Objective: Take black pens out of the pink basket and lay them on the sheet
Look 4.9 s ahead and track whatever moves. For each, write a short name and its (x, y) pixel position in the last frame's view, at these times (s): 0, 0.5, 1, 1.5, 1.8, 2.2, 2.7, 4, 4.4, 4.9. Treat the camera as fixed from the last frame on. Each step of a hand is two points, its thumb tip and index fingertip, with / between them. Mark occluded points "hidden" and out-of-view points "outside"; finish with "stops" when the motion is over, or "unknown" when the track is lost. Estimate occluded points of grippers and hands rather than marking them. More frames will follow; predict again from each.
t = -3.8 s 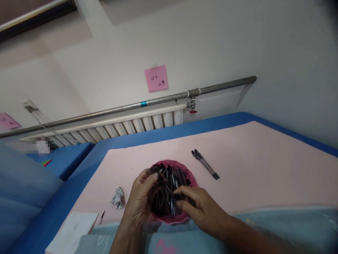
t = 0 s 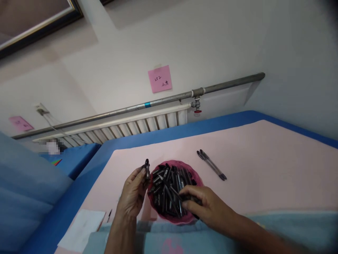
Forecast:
black pen: (182, 199) (174, 197) (171, 194) (179, 192) (194, 166) (219, 161) (213, 161) (217, 165) stops
black pen: hidden hidden hidden hidden hidden hidden hidden hidden (187, 184) (175, 189)
pen cap: (147, 169) (152, 169) (152, 169) (168, 176) hidden hidden hidden hidden hidden hidden
left hand: (147, 169)/(147, 168) (153, 170)/(150, 170) (153, 170)/(150, 170) (167, 177)/(167, 173) (169, 177)/(170, 172) (164, 176)/(165, 175) (171, 185)/(172, 182) (170, 185)/(170, 178) (167, 180)/(166, 173) (158, 174)/(157, 172)
right hand: (185, 203)/(180, 203) (184, 206)/(180, 206) (185, 204)/(179, 203) (185, 203)/(180, 202) (199, 175)/(194, 174) (225, 166)/(224, 170) (213, 166)/(212, 169) unknown

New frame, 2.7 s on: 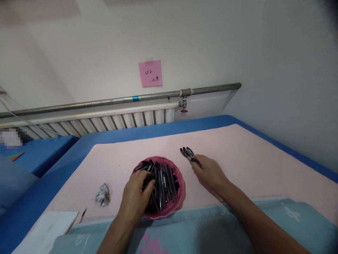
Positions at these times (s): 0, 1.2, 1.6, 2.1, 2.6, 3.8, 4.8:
black pen: hidden hidden (168, 179) (157, 184) (154, 180) (145, 172) (144, 172)
left hand: (153, 180)/(155, 177) (152, 179)/(153, 173) (149, 175)/(149, 168) (141, 169)/(140, 167) (150, 172)/(148, 171) (144, 168)/(144, 167) (150, 173)/(148, 168)

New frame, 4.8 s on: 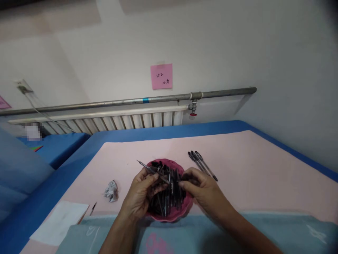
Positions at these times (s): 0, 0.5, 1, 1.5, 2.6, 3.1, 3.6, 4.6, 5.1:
black pen: (154, 172) (158, 175) (160, 176) (160, 177) (158, 176) (159, 176) (162, 176) (180, 174) (179, 174)
left hand: (160, 173)/(158, 169) (163, 175)/(160, 172) (164, 176)/(162, 173) (165, 176)/(163, 174) (166, 176)/(163, 172) (166, 177)/(165, 174) (171, 182)/(171, 176) (142, 172)/(141, 175) (156, 209)/(161, 207)
right hand: (182, 180)/(182, 180) (179, 183)/(180, 182) (179, 183)/(180, 182) (180, 183)/(179, 185) (179, 188)/(175, 189) (178, 188)/(178, 195) (176, 189)/(174, 190) (181, 180)/(183, 182) (180, 179)/(180, 181)

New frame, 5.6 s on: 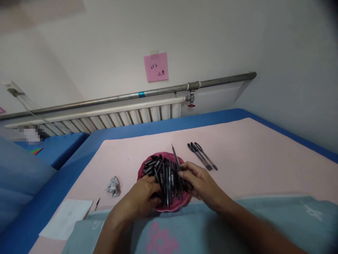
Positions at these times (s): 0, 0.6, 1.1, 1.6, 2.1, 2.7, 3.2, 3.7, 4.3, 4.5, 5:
black pen: (178, 166) (166, 178) (166, 179) (170, 182) (174, 168) (180, 161) (176, 160) stops
right hand: (179, 171)/(180, 173) (175, 186)/(170, 188) (173, 187)/(170, 190) (174, 186)/(171, 188) (177, 175)/(174, 174) (181, 166)/(178, 167) (178, 164)/(174, 164) stops

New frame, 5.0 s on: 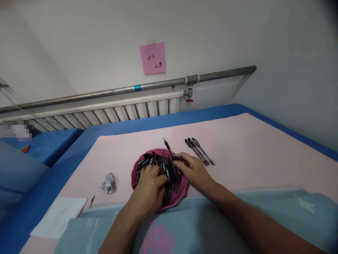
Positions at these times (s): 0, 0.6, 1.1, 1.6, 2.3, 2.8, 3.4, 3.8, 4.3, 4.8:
black pen: (172, 155) (173, 156) (172, 156) (171, 156) (171, 157) (174, 166) (170, 171) (168, 172) stops
left hand: (161, 185)/(170, 184) (165, 189)/(171, 188) (161, 189)/(168, 186) (158, 187)/(164, 187) (167, 193)/(169, 192) (148, 164)/(148, 161) (145, 163)/(145, 159) (149, 168)/(150, 164) (147, 165)/(146, 155) (150, 162)/(149, 158)
right hand: (175, 161)/(171, 160) (175, 161)/(172, 161) (175, 162)/(172, 161) (175, 162)/(172, 161) (174, 162)/(171, 161) (175, 168)/(170, 165) (173, 174)/(169, 172) (175, 175)/(171, 174) (172, 182)/(166, 180) (172, 180)/(167, 178)

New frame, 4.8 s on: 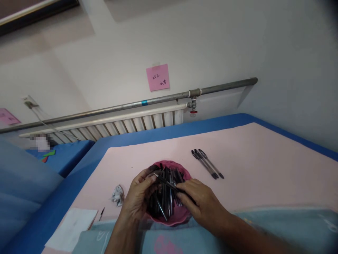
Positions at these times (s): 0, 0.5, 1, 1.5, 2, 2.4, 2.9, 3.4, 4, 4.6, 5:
pen cap: hidden hidden hidden hidden hidden hidden hidden hidden (142, 182) (152, 185) (144, 173)
left hand: (158, 175)/(156, 170) (158, 173)/(157, 174) (159, 175)/(157, 173) (158, 174)/(157, 173) (155, 174)/(155, 172) (146, 176)/(146, 180) (141, 179)/(144, 181) (146, 193)/(146, 191) (141, 183)/(141, 183) (162, 189)/(162, 182) (146, 173)/(144, 170)
right hand: (180, 194)/(174, 191) (180, 193)/(174, 191) (180, 194)/(174, 192) (180, 195)/(174, 192) (178, 194)/(174, 197) (181, 186)/(176, 187) (181, 187)/(176, 187) (181, 187)/(176, 186) (180, 189)/(175, 187) (179, 194)/(173, 191) (178, 198)/(172, 196)

